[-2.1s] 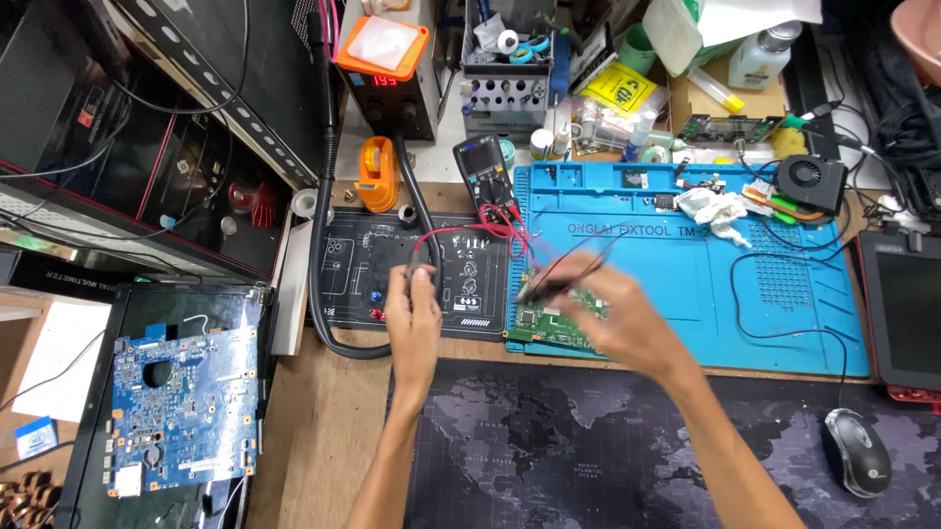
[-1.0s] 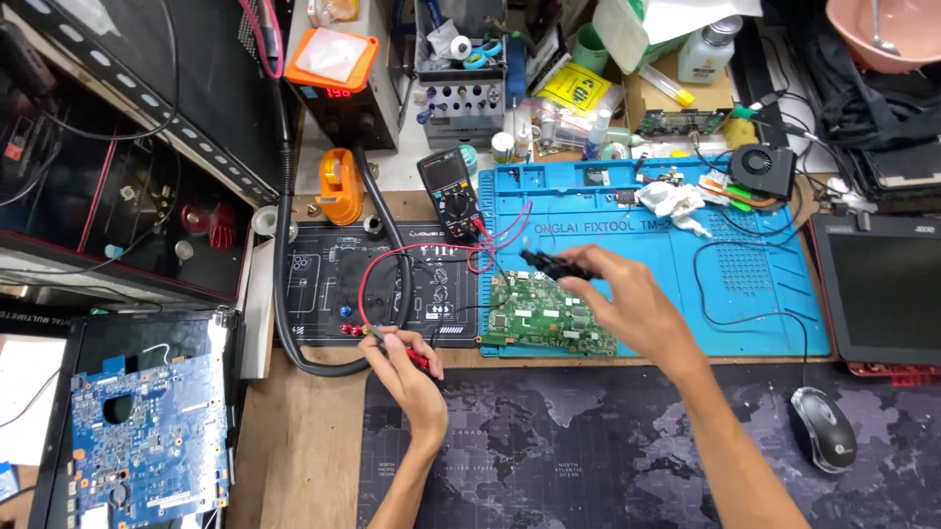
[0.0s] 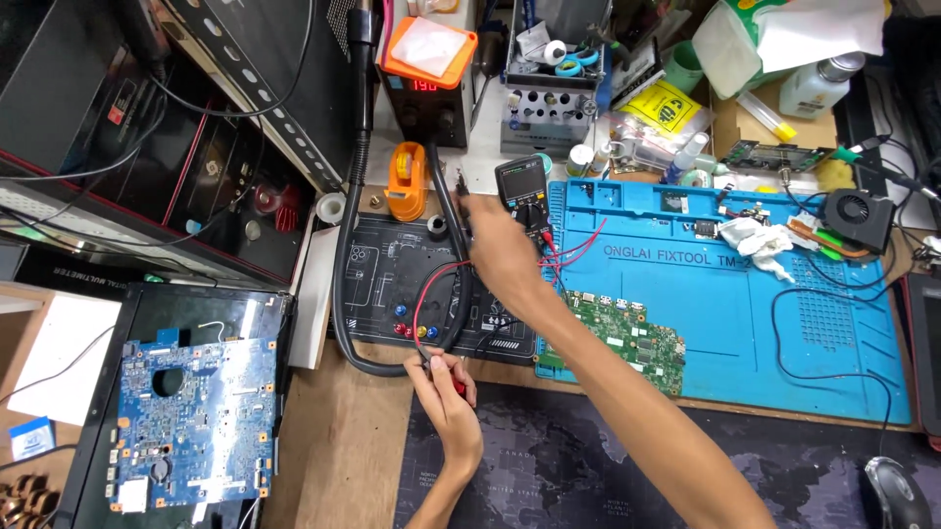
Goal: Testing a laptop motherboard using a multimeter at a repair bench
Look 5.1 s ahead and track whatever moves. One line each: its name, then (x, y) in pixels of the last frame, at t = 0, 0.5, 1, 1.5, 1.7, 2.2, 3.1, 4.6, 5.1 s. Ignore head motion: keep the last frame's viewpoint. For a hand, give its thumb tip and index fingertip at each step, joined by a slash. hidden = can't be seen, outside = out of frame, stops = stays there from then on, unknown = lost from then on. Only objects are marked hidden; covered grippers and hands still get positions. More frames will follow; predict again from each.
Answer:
black digital multimeter: (525, 195) (514, 196) (497, 177) stops
red test probe with lead: (448, 378) (451, 377) (449, 375) (489, 383) (541, 389) (702, 451) (745, 420) (788, 428) (788, 428)
black test probe with lead: (429, 364) (435, 363) (433, 363) (483, 376) (534, 377) (707, 446) (732, 425) (770, 426) (770, 426)
left hand: (436, 360)/(448, 360) (440, 359)/(450, 360) (438, 358)/(449, 358) (472, 371)/(493, 341) (525, 376)/(541, 341) (504, 363)/(519, 359) (529, 270)/(514, 259) (518, 304)/(534, 291) (513, 301)/(528, 308)
right hand: (500, 247)/(464, 204) (503, 213)/(534, 178) (488, 173)/(513, 154) (543, 320)/(537, 326) (540, 396)/(536, 375) (701, 449)/(669, 430) (749, 421)/(716, 391) (571, 351)/(567, 319) (540, 368)/(520, 340)

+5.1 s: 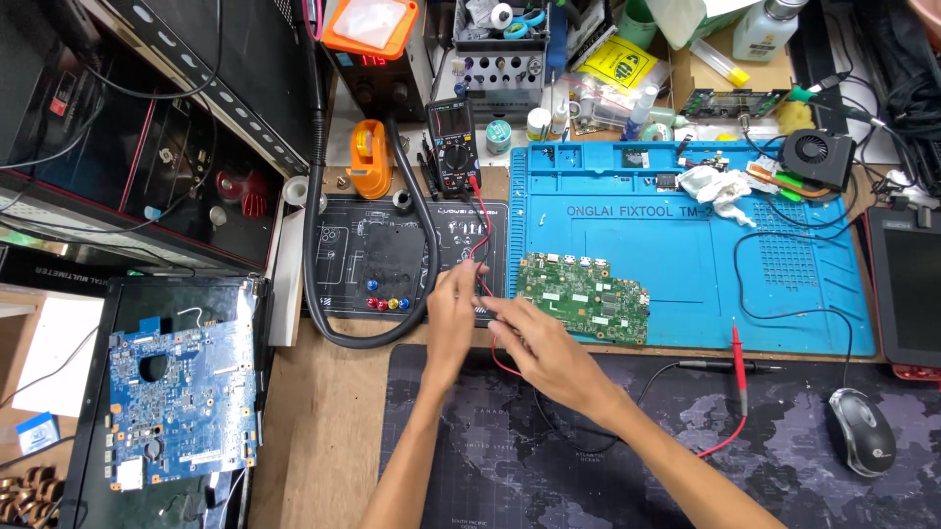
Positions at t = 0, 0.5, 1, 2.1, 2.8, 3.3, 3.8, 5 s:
red test probe with lead: (738, 364) (738, 364) (738, 364) (738, 364) (738, 364) (671, 431) (723, 363) (629, 353)
black test probe with lead: (722, 364) (722, 364) (722, 364) (722, 364) (722, 364) (707, 377) (741, 383) (637, 365)
left hand: (469, 264)/(489, 272) (471, 265)/(477, 252) (474, 270)/(486, 264) (474, 268)/(484, 254) (479, 246)/(489, 241) (422, 237)/(433, 232) (416, 234)/(423, 229) (498, 320)/(478, 296)
right hand: (494, 324)/(476, 300) (510, 304)/(516, 290) (504, 292)/(498, 303) (496, 309)/(501, 291) (504, 333)/(519, 349) (696, 297)/(687, 337) (788, 304)/(789, 351) (652, 289)/(643, 248)

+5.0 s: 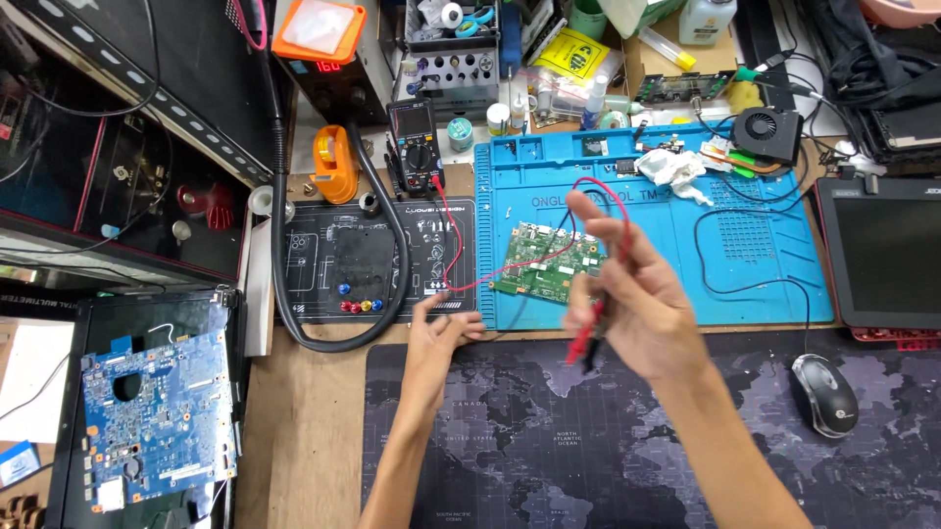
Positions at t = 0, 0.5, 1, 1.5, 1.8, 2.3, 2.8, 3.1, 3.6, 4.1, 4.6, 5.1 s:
green laptop motherboard: (551, 263) (551, 263) (551, 263) (551, 263) (551, 263) (551, 263) (569, 266) (580, 277) stops
red test probe with lead: (585, 332) (522, 326) (601, 302) (756, 288) (722, 397) (646, 304) (647, 273) (659, 268) (603, 270) (575, 269) stops
black test probe with lead: (594, 344) (512, 341) (449, 337) (215, 389) (219, 364) (468, 275) (504, 280) (505, 291) (491, 241) (497, 251) stops
left hand: (466, 313)/(447, 291) (546, 344)/(534, 335) (445, 345)/(459, 328) (215, 380)/(188, 374) (218, 368)/(208, 349) (472, 272)/(485, 261) (513, 276)/(528, 272) (517, 291)/(534, 295) (508, 243)/(509, 236) (514, 246)/(517, 245) stops
right hand: (597, 268)/(583, 228) (527, 278)/(517, 258) (632, 235)/(608, 206) (800, 250)/(817, 198) (682, 353)/(689, 326) (608, 314)/(616, 312) (610, 311)/(634, 287) (627, 312)/(649, 290) (582, 258)/(577, 242) (559, 262)/(559, 259) stops

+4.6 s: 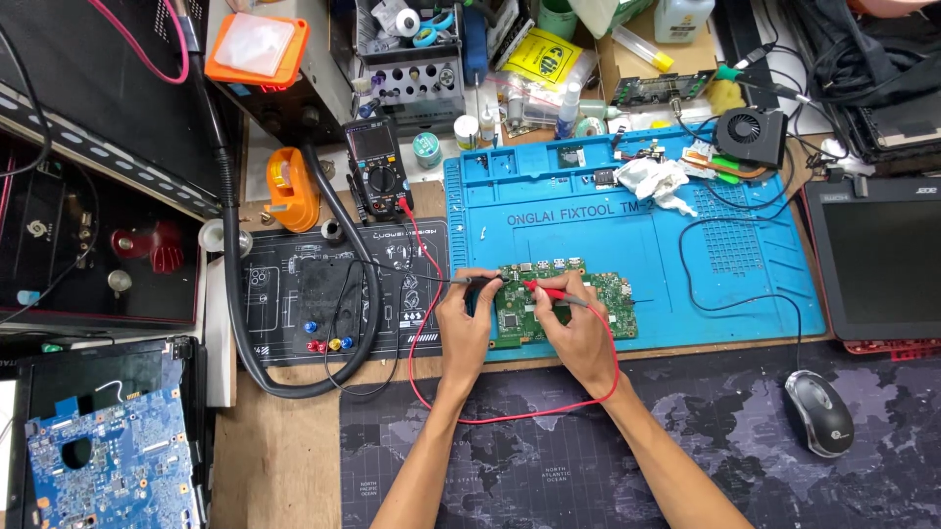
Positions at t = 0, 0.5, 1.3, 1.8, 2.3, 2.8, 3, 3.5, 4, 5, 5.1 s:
red test probe with lead: (554, 292) (554, 293) (553, 292) (555, 292) (620, 182) (599, 175) stops
black test probe with lead: (476, 281) (478, 281) (478, 282) (479, 282) (500, 193) (519, 169) stops
left hand: (494, 279)/(497, 276) (493, 279)/(499, 280) (491, 279)/(499, 279) (495, 278)/(498, 277) (520, 193)/(521, 193) (537, 171)/(539, 171) stops
right hand: (540, 293)/(538, 289) (539, 294)/(539, 290) (540, 291)/(538, 287) (540, 293)/(539, 289) (598, 183)/(599, 175) (584, 176)/(588, 175) stops

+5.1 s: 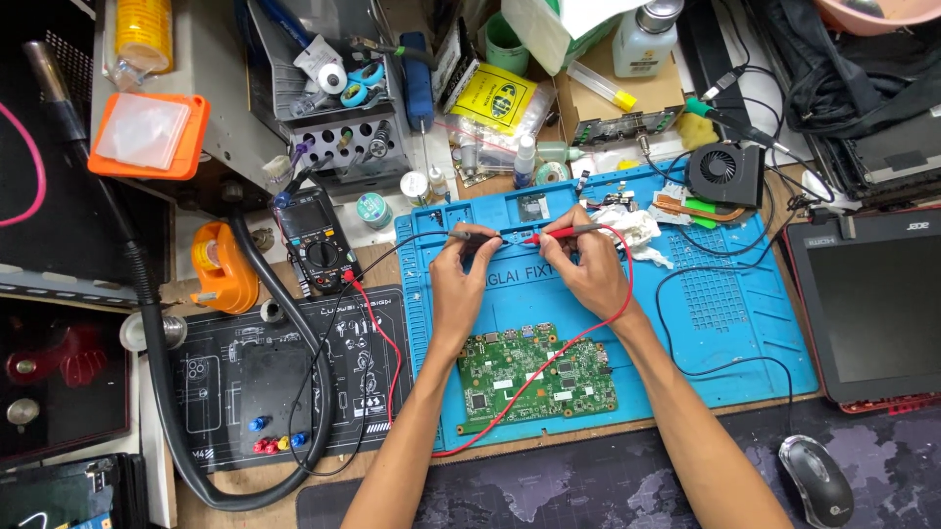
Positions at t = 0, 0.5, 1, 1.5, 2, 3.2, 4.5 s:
red test probe with lead: (562, 232) (562, 233) (562, 231) (562, 231) (561, 230) (594, 288) (631, 402)
black test probe with lead: (476, 237) (476, 238) (478, 237) (478, 237) (478, 237) (460, 265) (550, 409)
left hand: (494, 238)/(496, 238) (495, 239)/(498, 238) (495, 238)/(500, 237) (495, 238)/(500, 237) (494, 237)/(499, 234) (478, 265)/(481, 262) (564, 410)/(572, 404)
right hand: (545, 237)/(545, 234) (543, 238)/(543, 235) (544, 235)/(544, 232) (544, 234)/(544, 232) (544, 231)/(544, 226) (594, 275)/(586, 287) (613, 402)/(615, 397)

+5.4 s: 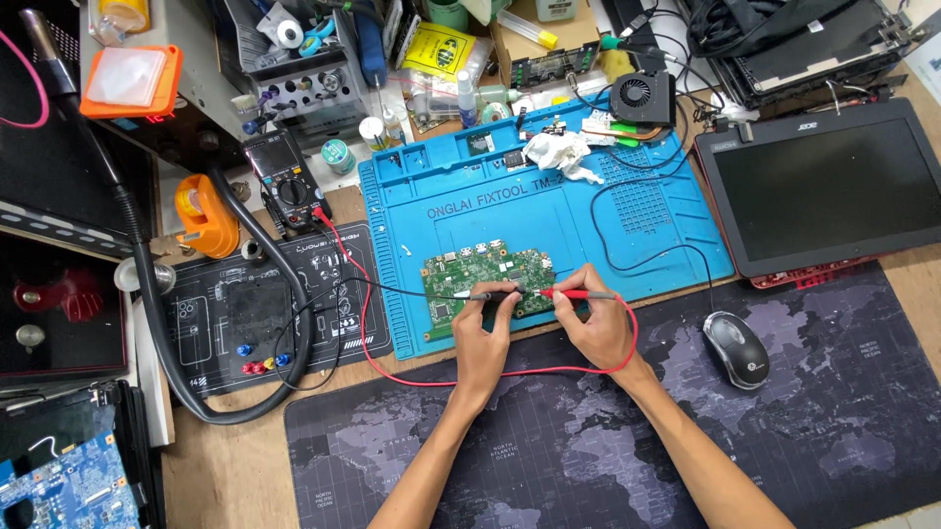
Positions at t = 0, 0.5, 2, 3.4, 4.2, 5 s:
green laptop motherboard: (487, 288) (487, 288) (487, 288) (339, 295) (472, 288) (486, 290)
red test probe with lead: (572, 294) (574, 294) (580, 292) (404, 281) (516, 260) (600, 264)
black test probe with lead: (496, 295) (498, 297) (487, 298) (263, 325) (365, 330) (480, 275)
left hand: (511, 293)/(515, 291) (516, 296)/(521, 293) (505, 294)/(509, 292) (293, 299)/(298, 303) (359, 316)/(374, 299) (484, 278)/(474, 266)
right hand: (556, 294)/(559, 292) (559, 298)/(561, 295) (567, 292)/(565, 289) (366, 310)/(380, 291) (504, 329)/(502, 265) (582, 260)/(580, 237)

